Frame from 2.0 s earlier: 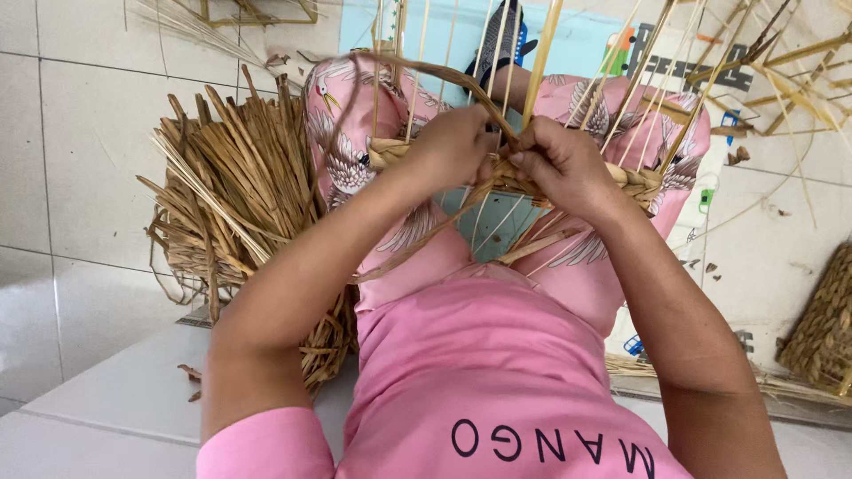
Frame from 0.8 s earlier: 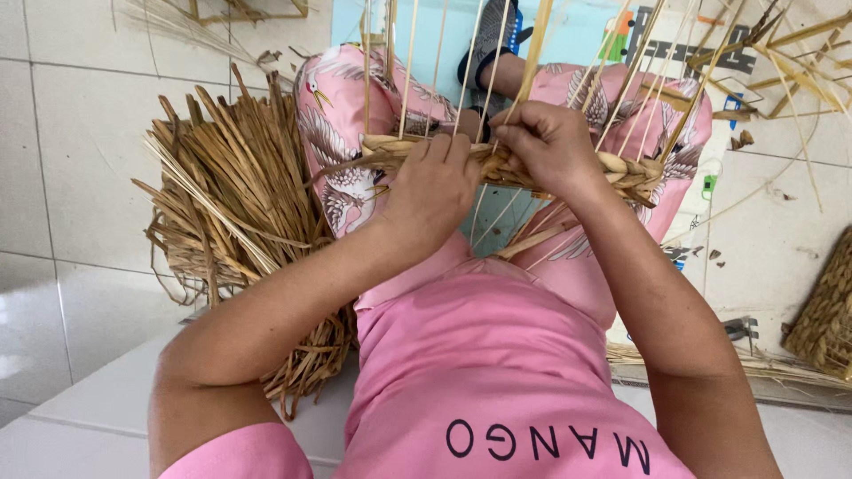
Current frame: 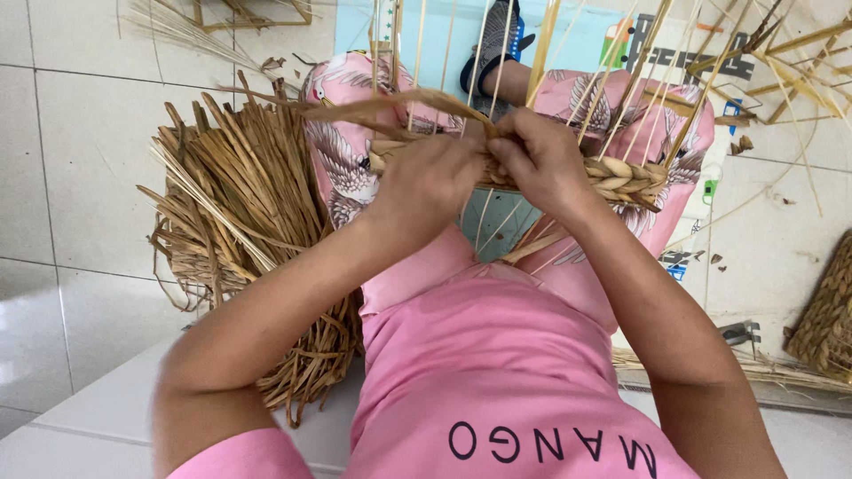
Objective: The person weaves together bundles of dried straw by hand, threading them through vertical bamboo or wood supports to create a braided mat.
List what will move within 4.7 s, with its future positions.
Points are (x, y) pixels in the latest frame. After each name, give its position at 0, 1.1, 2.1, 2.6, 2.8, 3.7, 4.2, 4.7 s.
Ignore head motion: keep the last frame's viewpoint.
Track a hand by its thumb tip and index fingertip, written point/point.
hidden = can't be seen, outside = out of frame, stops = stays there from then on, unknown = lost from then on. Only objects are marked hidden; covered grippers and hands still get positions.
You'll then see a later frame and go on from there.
left hand: (470, 156)/(473, 147) (427, 111)/(437, 129) (430, 165)/(429, 154) (460, 135)/(454, 128) (448, 145)/(440, 140) (457, 137)/(470, 148) (428, 161)/(428, 150) (257, 162)/(249, 166)
right hand: (494, 145)/(499, 140) (493, 144)/(493, 133) (486, 137)/(478, 130) (491, 136)/(491, 128) (478, 149)/(481, 127) (475, 144)/(480, 135) (468, 137)/(461, 129) (492, 118)/(501, 82)

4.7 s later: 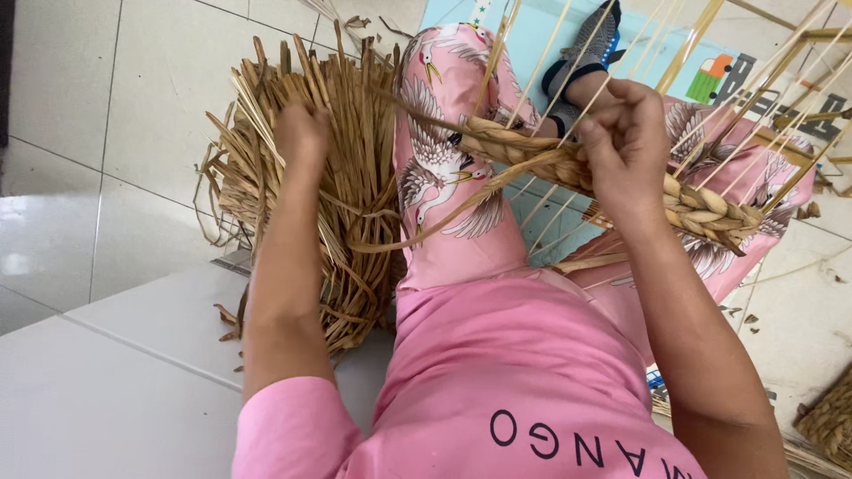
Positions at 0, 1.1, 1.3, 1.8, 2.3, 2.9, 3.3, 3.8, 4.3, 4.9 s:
braided straw mat on bamboo frame: (606, 176) (610, 177) (610, 177) (623, 188) (628, 195) (638, 195) (635, 186) (630, 188) (629, 189) (634, 193)
long dried straw strand: hidden (594, 77) (450, 129) (419, 143) (425, 131) (423, 134) (473, 77) (472, 72) (456, 5) (448, 134)
left hand: (329, 119)/(320, 121) (467, 101)/(456, 25) (573, 147)/(590, 93) (556, 151)/(559, 146) (564, 176)/(562, 156) (541, 139)/(540, 127) (532, 129)/(535, 111) (514, 33)/(513, 71) outside (477, 138)/(471, 120)
right hand: (586, 123)/(607, 88) (740, 109)/(747, 99) (603, 144)/(618, 116) (595, 168)/(597, 161) (600, 142)/(604, 135) (574, 144)/(589, 134) (555, 140)/(565, 133) (566, 141)/(575, 132) (549, 140)/(555, 132) (561, 128)/(565, 133)

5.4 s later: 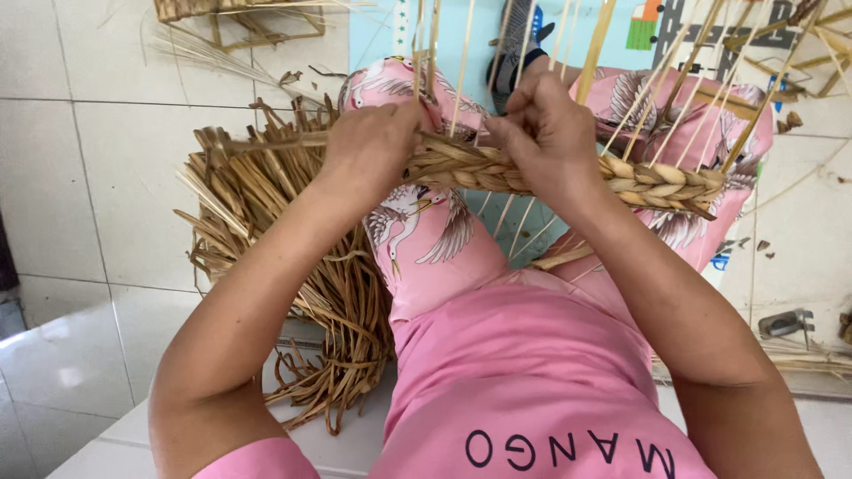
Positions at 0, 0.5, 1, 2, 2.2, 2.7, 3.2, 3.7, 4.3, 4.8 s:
left hand: (420, 136)/(413, 129) (448, 129)/(454, 95) (430, 129)/(457, 116) (405, 153)/(396, 151) (394, 143)/(392, 148) (391, 140)/(396, 121) (343, 113)/(332, 103) (416, 130)/(416, 110) (427, 114)/(438, 106) (381, 96)/(378, 96)
right hand: (486, 126)/(502, 118) (468, 147)/(478, 139) (455, 135)/(466, 122) (460, 131)/(458, 131) (458, 123)/(456, 125) (454, 128)/(457, 126) (424, 148)/(433, 142) (433, 133)/(438, 117) (436, 143)/(443, 146) (428, 134)/(431, 132)

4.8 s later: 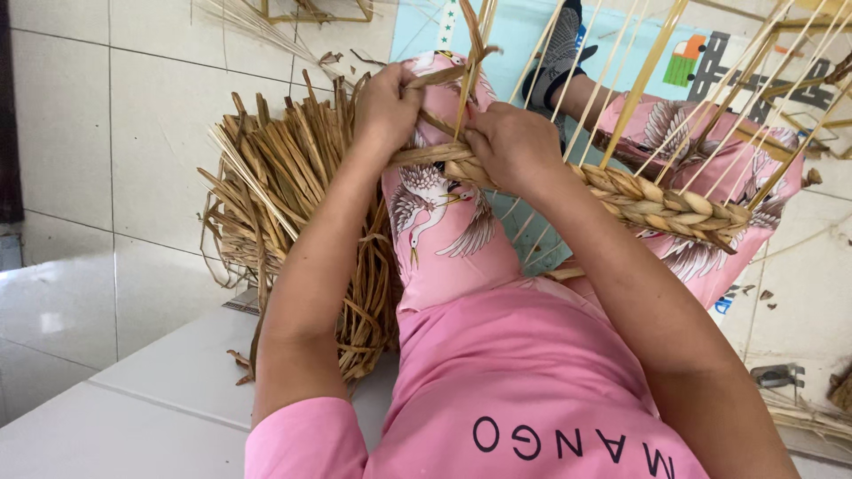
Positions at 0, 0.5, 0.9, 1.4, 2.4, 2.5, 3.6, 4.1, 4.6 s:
braided straw mat on bamboo frame: (596, 186) (595, 184) (585, 181) stops
bundle of thin pale bamboo sticks: (253, 186) (253, 186) (253, 186) (235, 146) (318, 170) (272, 181) (289, 172) stops
single thin bamboo stick: hidden hidden hidden hidden (440, 105) (464, 89) hidden hidden hidden
left hand: (423, 92)/(419, 91) (336, 82)/(335, 76) (199, 155)/(207, 167) (278, 178)/(281, 177) (312, 212)/(315, 208) (281, 221)/(279, 216) (431, 150)/(431, 126) (439, 155)/(445, 131) (442, 140)/(441, 124)
right hand: (468, 134)/(470, 132) (466, 135)/(469, 135) (474, 119)/(473, 106) (464, 117)/(457, 110) (550, 22)/(553, 16) outside unknown

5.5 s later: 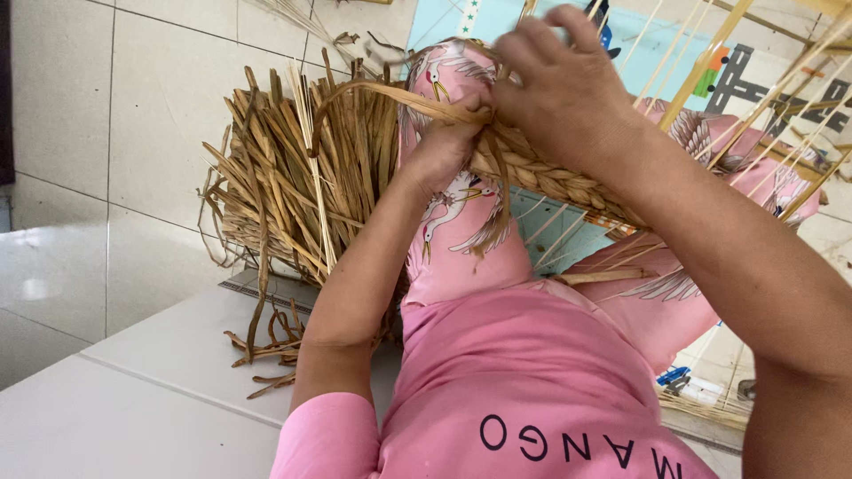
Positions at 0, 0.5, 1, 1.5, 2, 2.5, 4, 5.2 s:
braided straw mat on bamboo frame: (626, 197) (629, 195) (630, 197) (627, 198) (636, 191) (642, 207) (622, 200) (622, 202)
left hand: (487, 114)/(502, 107) (510, 130)/(519, 117) (530, 128)/(526, 125) (525, 130)/(521, 124) (522, 133)/(522, 133) (530, 132)/(521, 133) (547, 150)/(551, 140) (578, 155)/(578, 145)
right hand: (512, 108)/(506, 91) (602, 274)/(596, 241) (601, 211)/(589, 192) (541, 149)/(537, 143) (552, 164)/(549, 158) (671, 254)/(668, 244) (685, 162)/(716, 112) (635, 161)/(637, 153)

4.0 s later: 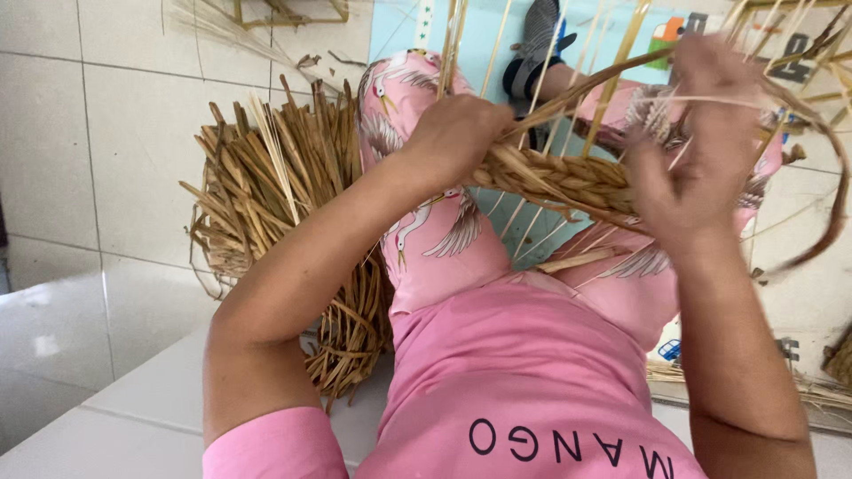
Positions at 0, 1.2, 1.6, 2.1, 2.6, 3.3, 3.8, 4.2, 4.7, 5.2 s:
left hand: (501, 139)/(504, 129) (531, 140)/(531, 131) (519, 144)/(519, 126) (520, 145)/(521, 142) (539, 144)/(539, 138) (541, 152)/(542, 141) (541, 151)/(542, 146) (547, 141)/(535, 144) (556, 139)/(561, 125) (564, 157)/(575, 142)
right hand: (629, 134)/(648, 82) (579, 140)/(579, 131) (552, 122)/(542, 126) (644, 127)/(666, 97) (574, 180)/(592, 160) (570, 128)/(561, 114) (675, 147)/(674, 117) (658, 172)/(674, 177) (619, 179)/(620, 166) (590, 153)/(603, 144)

